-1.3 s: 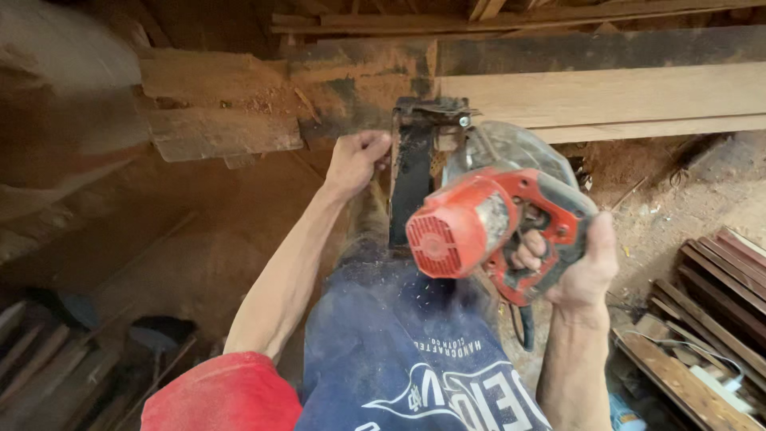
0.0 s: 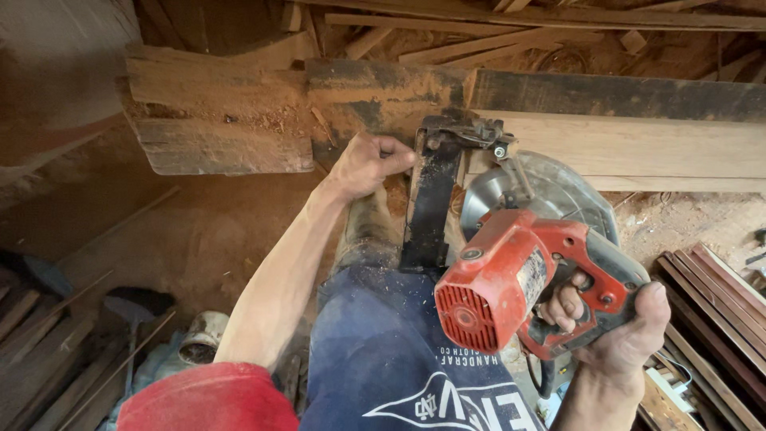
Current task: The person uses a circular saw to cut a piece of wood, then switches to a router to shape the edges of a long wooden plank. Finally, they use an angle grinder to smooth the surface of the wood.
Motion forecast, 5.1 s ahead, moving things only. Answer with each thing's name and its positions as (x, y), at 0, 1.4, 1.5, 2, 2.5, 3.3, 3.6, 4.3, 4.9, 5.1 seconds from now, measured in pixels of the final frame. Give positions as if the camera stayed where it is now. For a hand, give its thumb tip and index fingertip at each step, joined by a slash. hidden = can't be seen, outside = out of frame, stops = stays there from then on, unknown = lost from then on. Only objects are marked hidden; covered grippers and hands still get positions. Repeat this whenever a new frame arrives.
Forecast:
left hand: (412, 160)/(409, 159) (412, 158)/(407, 167) (411, 158)/(407, 167) (409, 161)/(405, 169) (410, 161)/(404, 169) (407, 159)/(403, 167) (404, 158)/(400, 167) stops
right hand: (668, 290)/(581, 295) (668, 298)/(585, 299) (672, 297)/(585, 299) (672, 300)/(586, 297) (676, 297)/(591, 290) (682, 290)/(592, 282) (679, 281)/(584, 280) (670, 291)/(583, 293) (647, 289)/(585, 280) (641, 284)/(587, 276)

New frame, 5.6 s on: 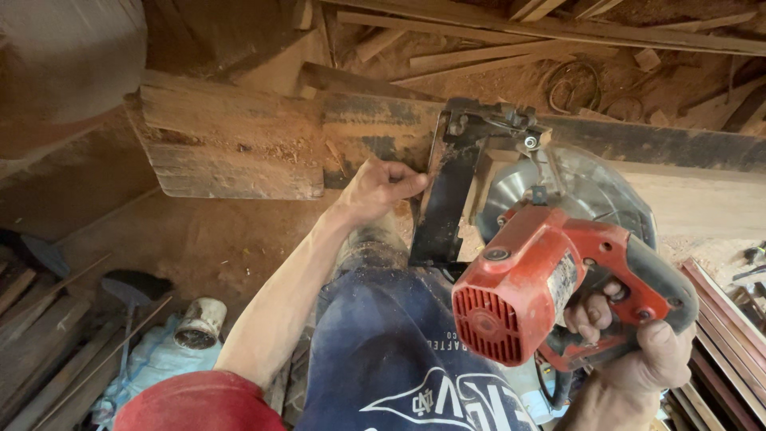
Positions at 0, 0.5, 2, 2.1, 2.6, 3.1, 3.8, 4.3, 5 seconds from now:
red circular saw: (543, 247) (542, 228) (398, 316) (396, 309) (398, 279) (391, 301) stops
long wooden plank with white patch: (697, 204) (697, 204) (697, 204) (697, 204) (697, 204) (697, 204) (740, 237) (723, 228) (689, 226)
left hand: (426, 181)/(419, 186) (414, 182)/(412, 186) (346, 284)/(344, 277) (353, 290)/(350, 283) (401, 300)/(398, 297) (419, 309)/(416, 303) (546, 227)/(591, 171) (524, 213)/(570, 163) (547, 209)/(557, 172)
right hand: (661, 325)/(613, 300) (631, 302)/(616, 281) (412, 325)/(416, 320) (412, 314)/(417, 310) (394, 278)/(401, 275) (413, 282)/(412, 280) (589, 175)/(602, 186) (616, 163)/(636, 200) (637, 196)/(657, 219)

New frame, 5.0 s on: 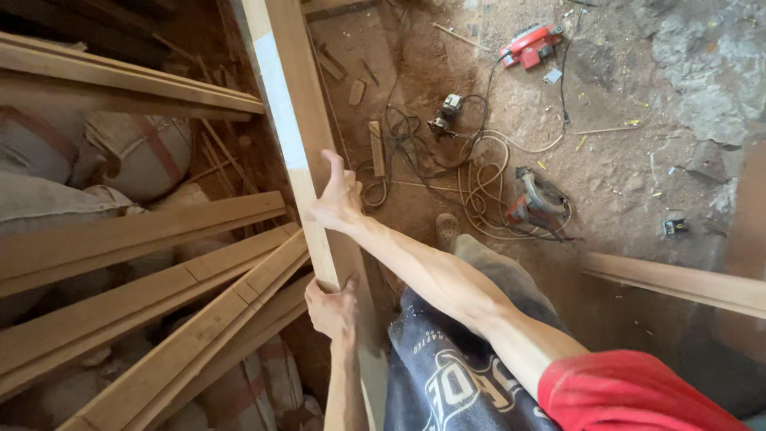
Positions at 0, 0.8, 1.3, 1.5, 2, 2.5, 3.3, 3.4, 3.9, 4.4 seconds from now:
gray trim router: (446, 114) (446, 114) (446, 114) (446, 114) (449, 145) (443, 207) (472, 136) (464, 130) (444, 85) (364, 24)
long wooden plank with white patch: (311, 168) (282, 190) (330, 127) (330, 127) (330, 127) (330, 127) (330, 127) (330, 127) (330, 127) (294, 86)
left hand: (355, 278)/(320, 280) (339, 232)/(304, 253) (471, 169)/(452, 163) (502, 186)/(488, 184) (467, 222)/(457, 228) (423, 183)/(447, 178) (498, 43)/(458, 79) (478, 54)/(453, 65) (416, 10)/(414, 11) (325, 99)/(261, 93)
right hand: (308, 213)/(325, 152) (436, 176)/(442, 169) (461, 155)/(465, 150) (467, 159)/(471, 146) (461, 152)/(470, 158) (493, 227)/(491, 223) (517, 125)/(463, 147) (503, 136)/(460, 139) (434, 114)/(418, 74) (333, 50)/(342, 19)

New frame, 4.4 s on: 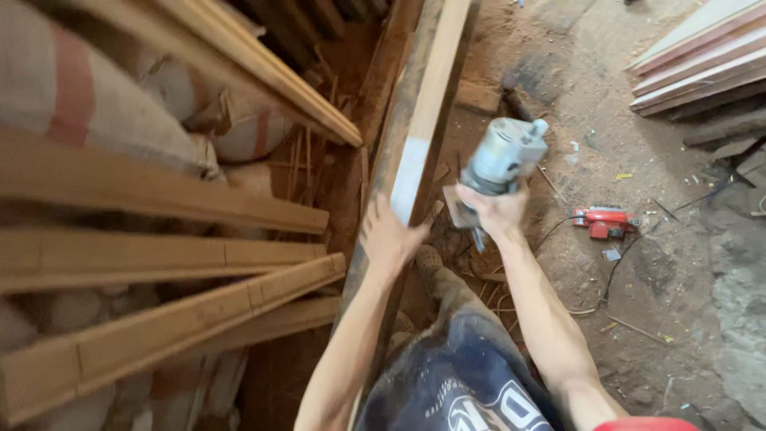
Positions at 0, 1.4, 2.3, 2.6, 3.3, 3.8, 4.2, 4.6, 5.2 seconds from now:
gray trim router: (499, 165) (509, 15) (482, 164) (488, 114) (469, 112) (493, 58) (508, 13) outside (506, 24)
long wooden plank with white patch: (407, 192) (417, 180) (419, 185) (419, 179) (410, 178) (426, 147) (434, 122) (434, 118) (439, 106)
left hand: (427, 221)/(375, 183) (423, 203)/(392, 182) (426, 210)/(397, 179) (425, 205)/(398, 175) (416, 127)/(423, 115) (450, 116)/(426, 81) (450, 109)/(427, 74) (450, 106)/(430, 71) (447, 109)/(426, 68)
right hand: (463, 189)/(487, 166) outside (427, 142)/(459, 122) (438, 90)/(474, 69) (437, 58)/(462, 40) (459, 5)/outside outside outside outside

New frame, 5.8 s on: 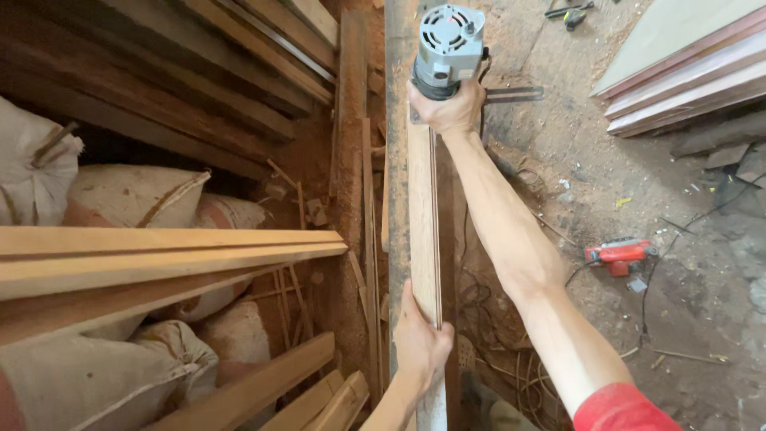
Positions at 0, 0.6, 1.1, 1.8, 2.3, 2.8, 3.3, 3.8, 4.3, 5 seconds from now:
gray trim router: (446, 53) (461, 75) (446, 173) outside outside outside outside outside outside outside
long wooden plank with white patch: (426, 275) (425, 262) (421, 354) outside outside outside outside outside outside outside
left hand: (443, 325)/(403, 280) (442, 324)/(400, 277) (436, 307)/(399, 269) outside outside outside outside outside outside outside
right hand: (412, 81)/(443, 52) (422, 96)/(450, 64) (415, 199)/(442, 162) outside outside outside outside outside outside outside

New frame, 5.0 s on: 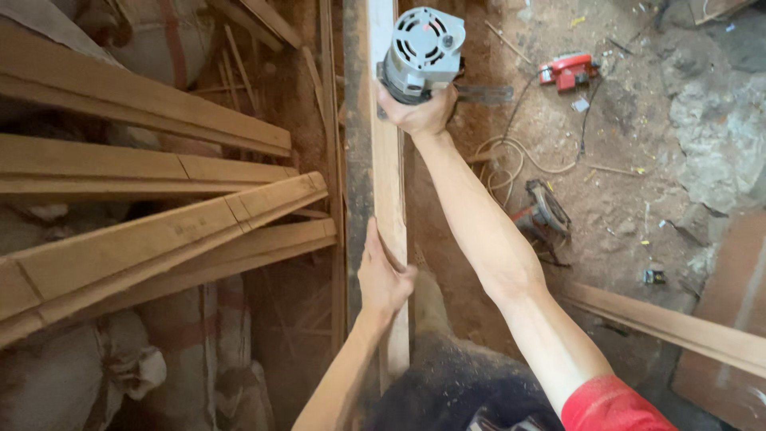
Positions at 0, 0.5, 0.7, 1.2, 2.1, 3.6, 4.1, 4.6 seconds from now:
gray trim router: (421, 56) outside (408, 25) (420, 310) (421, 213) (427, 288) (419, 182) (420, 66)
long wooden plank with white patch: (388, 162) (379, 130) (378, 141) (381, 165) (381, 168) (383, 199) (378, 158) (391, 157)
left hand: (408, 264)/(365, 217) (402, 248)/(360, 214) (380, 238)/(366, 219) (348, 244)/(369, 221) (361, 244)/(370, 220) (375, 292)/(372, 260) (408, 293)/(365, 246) (411, 226)/(373, 182)
right hand: (378, 84)/(404, 54) (363, 7)/outside (368, 65)/(390, 41) (377, 313)/(387, 295) (380, 226)/(398, 205) (386, 293)/(400, 269) (378, 197)/(398, 171) (381, 105)/(402, 78)

